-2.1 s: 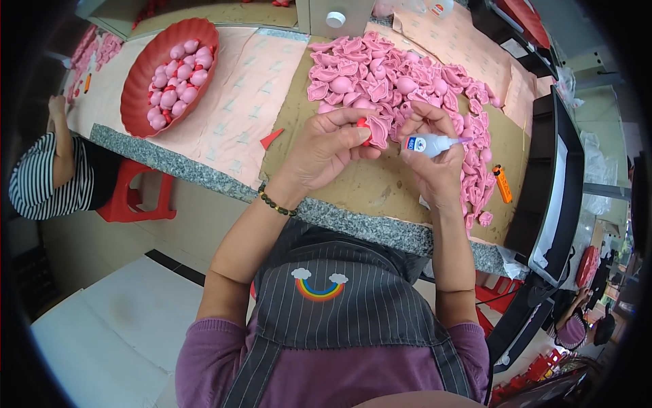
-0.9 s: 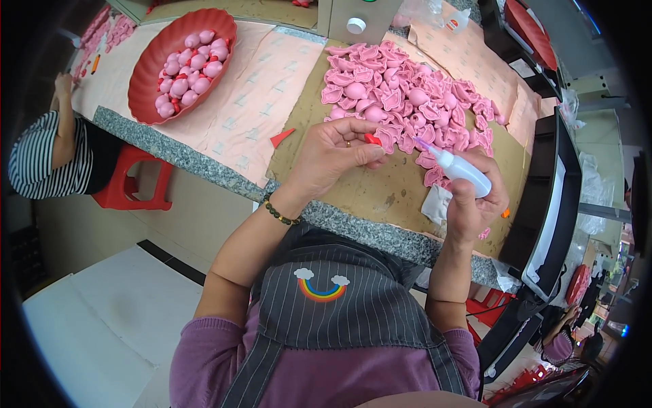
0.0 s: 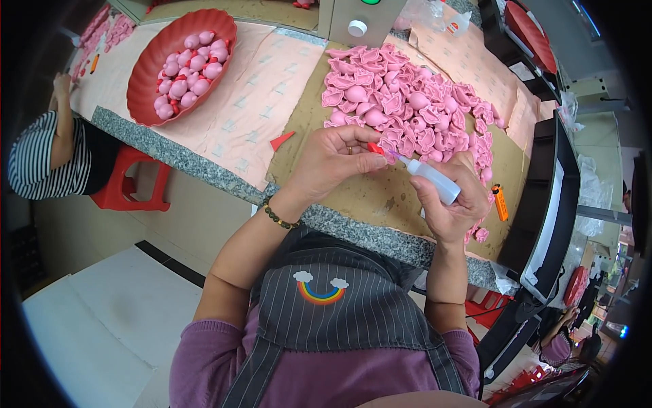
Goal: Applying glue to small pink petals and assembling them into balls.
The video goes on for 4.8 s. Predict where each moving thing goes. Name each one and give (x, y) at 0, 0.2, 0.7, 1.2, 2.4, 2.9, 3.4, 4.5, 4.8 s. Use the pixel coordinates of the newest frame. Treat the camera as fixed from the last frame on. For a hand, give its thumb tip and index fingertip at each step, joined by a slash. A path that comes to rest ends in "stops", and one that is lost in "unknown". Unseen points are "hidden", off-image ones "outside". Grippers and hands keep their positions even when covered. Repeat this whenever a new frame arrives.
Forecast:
pink half-shell with red feet: (382, 150) (382, 151) (383, 151) (383, 152) (374, 138) stops

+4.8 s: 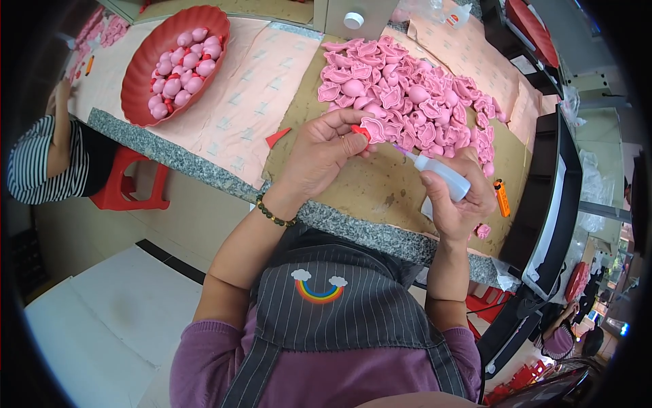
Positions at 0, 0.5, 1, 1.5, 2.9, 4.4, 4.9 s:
glue bottle with purple nozzle: (442, 176) (437, 178) (441, 180) (433, 181) (442, 180) (452, 185) (430, 193)
pink half-shell with red feet: (370, 130) (378, 145) (376, 140) (373, 137) (370, 141) (400, 164) (390, 167)
left hand: (363, 138)/(369, 117) (372, 153)/(380, 129) (366, 148)/(375, 128) (357, 140)/(368, 123) (365, 152)/(376, 124) (389, 173)/(399, 143) (378, 172)/(393, 152)
right hand: (420, 172)/(436, 165) (415, 175)/(432, 167) (419, 177)/(436, 168) (412, 179)/(429, 172) (426, 185)/(436, 167) (420, 177)/(428, 154) (410, 181)/(413, 163)

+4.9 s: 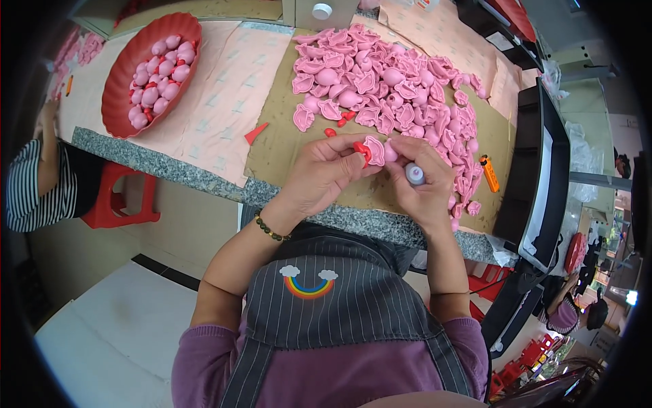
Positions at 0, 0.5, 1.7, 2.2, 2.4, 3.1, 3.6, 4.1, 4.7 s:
glue bottle with purple nozzle: (415, 173) (419, 180) (409, 195) (416, 179) (409, 186) (401, 185) (402, 185) (400, 171) (410, 176)
pink half-shell with red feet: (371, 151) (372, 157) (376, 163) (384, 165) (376, 170) (369, 168) (370, 169) (367, 157) (377, 162)
rounded pink half-shell: (390, 151) (391, 154) (383, 161) (390, 160) (382, 166) (376, 164) (377, 166) (366, 155) (375, 160)
left hand: (359, 157)/(373, 136) (363, 162)/(375, 143) (375, 174)/(379, 149) (375, 172)/(379, 151) (371, 171)/(375, 153) (359, 166)/(365, 153) (358, 168)/(365, 154) (366, 163)/(368, 143) (370, 171)/(375, 150)
right hand: (394, 163)/(394, 145) (395, 164)/(401, 146) (391, 173)/(391, 158) (379, 173)/(390, 150) (371, 183)/(384, 156) (363, 185)/(378, 153) (364, 184)/(379, 154) (372, 171)/(373, 142) (377, 173)/(378, 150)

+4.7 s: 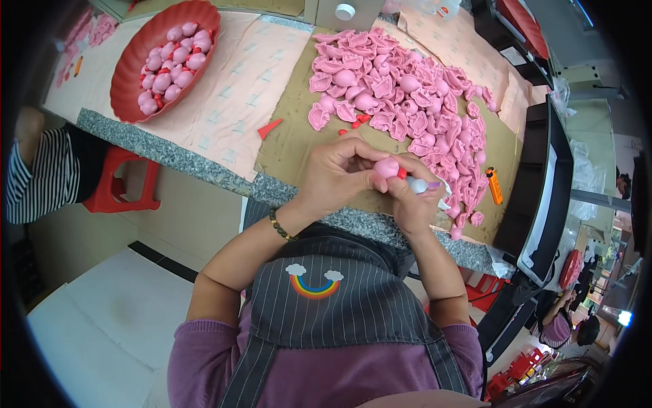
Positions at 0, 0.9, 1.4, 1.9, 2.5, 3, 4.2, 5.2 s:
glue bottle with purple nozzle: (419, 185) (417, 170) (423, 176) (419, 175) (408, 162) (408, 163) (391, 155) (374, 140)
pink half-shell with red feet: (387, 168) (384, 157) (361, 167) (341, 161) (372, 157) (375, 154) (137, 71) (137, 71)
rounded pink half-shell: (386, 166) (386, 157) (362, 165) (342, 159) (377, 157) (379, 154) (137, 71) (137, 71)
pink petal-shaped half-shell: (318, 117) (318, 117) (318, 117) (318, 117) (318, 117) (318, 117) (318, 117) (321, 142)
left hand: (380, 176)/(387, 156) (381, 168)/(393, 149) (386, 168)/(397, 149) (382, 162)/(391, 145) (378, 168)/(389, 146) (375, 163)/(388, 145) (311, 120)/(318, 101) (322, 148)/(327, 127)
right hand: (387, 179)/(389, 156) (387, 167)/(387, 147) (399, 162)/(393, 155) (397, 157)/(391, 153) (383, 153)/(378, 148) (382, 153)/(375, 147) (368, 166)/(375, 132) (365, 135)/(365, 127)

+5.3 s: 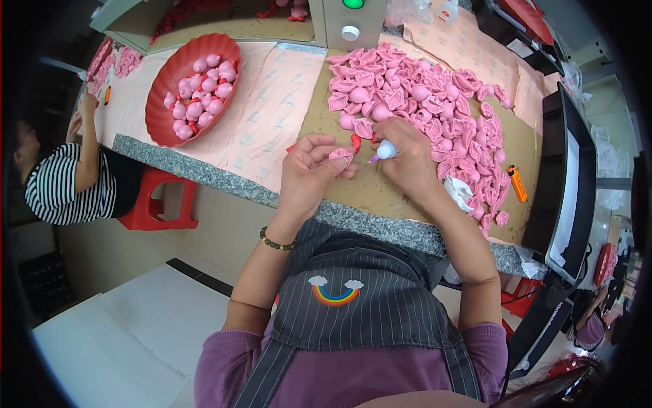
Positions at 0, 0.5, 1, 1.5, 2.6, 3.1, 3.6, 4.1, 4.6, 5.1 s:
glue bottle with purple nozzle: (385, 151) (396, 168) (413, 153) (408, 162) (421, 163) (421, 155) (424, 135) (440, 162) (433, 161) (430, 162)
pink petal-shaped half-shell: (340, 156) (346, 150) (371, 154) (374, 155) (382, 151) (383, 154) (376, 150) (381, 150) stops
small red plastic feet piece: (376, 137) (378, 154) (384, 151) (385, 153) (373, 158) (370, 154) (363, 148) (369, 148) stops
left hand: (341, 157)/(345, 139) (350, 154)/(350, 137) (374, 159)/(375, 143) (373, 159)/(375, 143) (379, 165)/(380, 141) (377, 162)/(378, 135) (371, 156)/(373, 136) (371, 157)/(378, 138) (371, 158)/(380, 139) (372, 159)/(381, 143)
right hand: (387, 145)/(383, 138) (386, 160)/(382, 146) (387, 157)/(385, 142) (388, 155)/(388, 143) (393, 153)/(390, 140) (388, 159)/(385, 149) (417, 152)/(415, 125) (422, 166)/(435, 151) (416, 167)/(430, 153) (414, 168)/(427, 155)

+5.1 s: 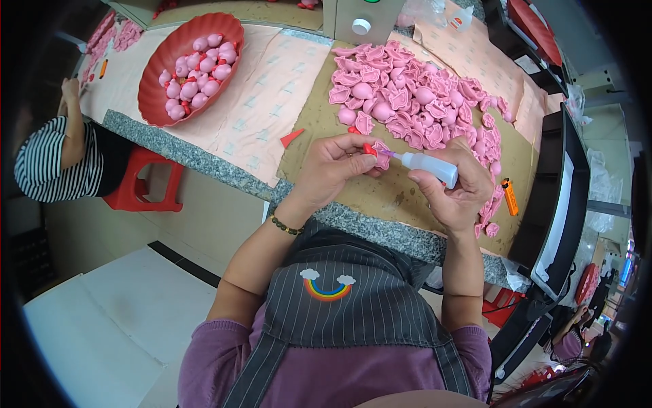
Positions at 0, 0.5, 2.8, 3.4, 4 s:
pink petal-shaped half-shell: (380, 154) (380, 153) (378, 151) (373, 144) (368, 137)
small red plastic feet piece: (370, 149) (370, 149) (367, 147) (362, 142) (356, 137)
left hand: (369, 158)/(380, 142) (368, 159)/(379, 140) (368, 157)/(376, 139) (361, 151)/(369, 130) (357, 145)/(363, 123)

